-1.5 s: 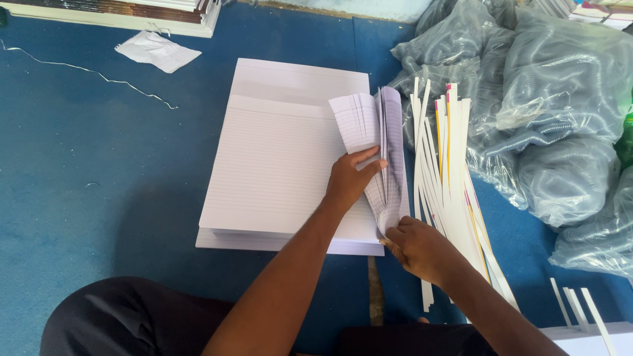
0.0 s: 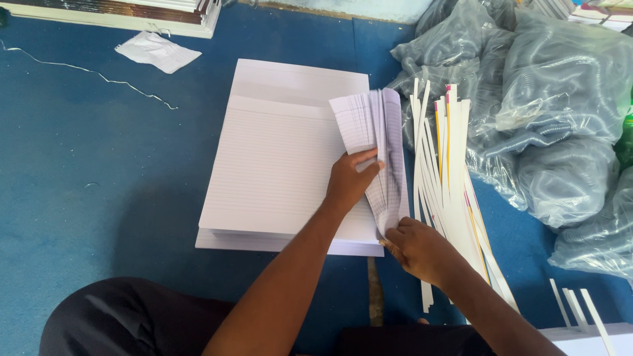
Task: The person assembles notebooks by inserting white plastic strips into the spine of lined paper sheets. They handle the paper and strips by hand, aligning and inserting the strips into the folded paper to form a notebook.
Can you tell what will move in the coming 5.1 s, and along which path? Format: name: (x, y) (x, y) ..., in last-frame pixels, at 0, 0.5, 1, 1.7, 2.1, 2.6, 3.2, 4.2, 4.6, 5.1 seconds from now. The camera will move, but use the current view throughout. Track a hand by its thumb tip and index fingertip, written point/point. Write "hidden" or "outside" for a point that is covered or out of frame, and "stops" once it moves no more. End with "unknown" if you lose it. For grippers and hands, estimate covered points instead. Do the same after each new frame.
left hand: (382, 165)/(379, 151) (383, 159)/(386, 149) (390, 163)/(383, 152) (385, 164)/(380, 153) (385, 164)/(380, 151) (380, 162)/(387, 133) (380, 159)/(372, 155) (391, 164)/(380, 156) (388, 164)/(379, 155) (378, 161)/(366, 133)

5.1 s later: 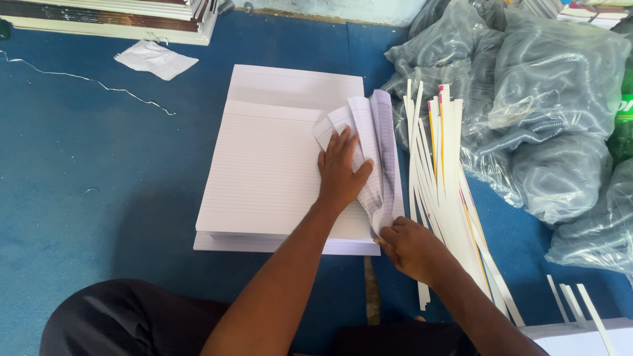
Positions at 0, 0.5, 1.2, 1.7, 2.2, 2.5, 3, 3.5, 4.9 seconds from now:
left hand: (371, 162)/(359, 135) (385, 167)/(373, 154) (378, 167)/(370, 152) (380, 163)/(374, 153) (383, 168)/(372, 153) (379, 168)/(372, 153) (372, 168)/(373, 146) (387, 171)/(375, 157) (372, 167)/(376, 153)

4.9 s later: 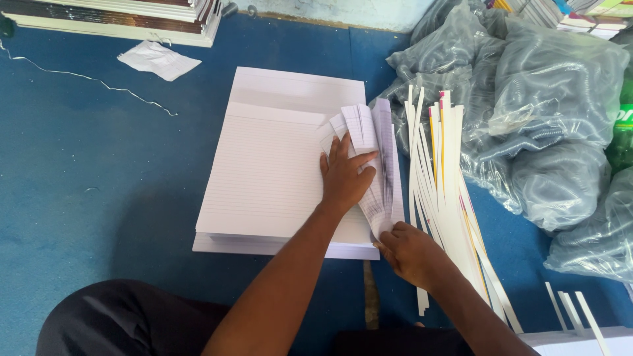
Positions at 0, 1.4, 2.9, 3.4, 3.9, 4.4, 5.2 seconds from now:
left hand: (373, 170)/(377, 156) (372, 172)/(377, 159) (373, 173)/(377, 155) (391, 173)/(377, 159) (387, 173)/(377, 158) (372, 173)/(376, 150) (388, 172)/(378, 159)

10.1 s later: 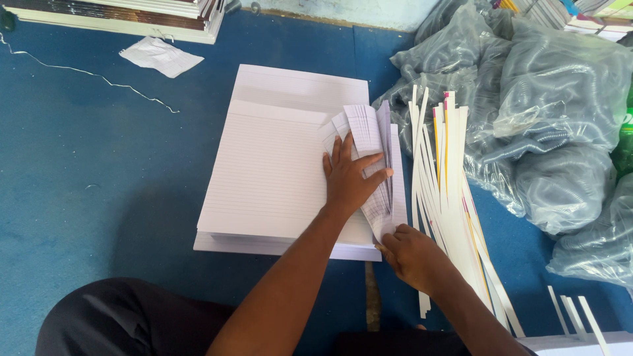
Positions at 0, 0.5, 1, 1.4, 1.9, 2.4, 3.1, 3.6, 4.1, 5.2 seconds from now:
bunch of lined paper sheets: (373, 166) (372, 166) (372, 165) (366, 166) (355, 153) (327, 159) (287, 158) (291, 153) (290, 154) (292, 159)
left hand: (391, 175)/(381, 159) (387, 174)/(382, 159) (383, 175)/(380, 157) (383, 172)/(380, 155) (385, 166)/(362, 131) (327, 149)/(315, 114) (270, 150)/(265, 121) (390, 168)/(395, 161) (375, 139)/(370, 146) (386, 175)/(385, 171)
right hand: (380, 251)/(389, 251) (381, 251)/(388, 248) (379, 251)/(393, 248) (378, 230)/(403, 205) (364, 233)/(381, 191) (341, 205)/(347, 186) (290, 218)/(296, 187) (289, 220)/(297, 188) (324, 222)/(313, 202) (405, 221)/(417, 215)

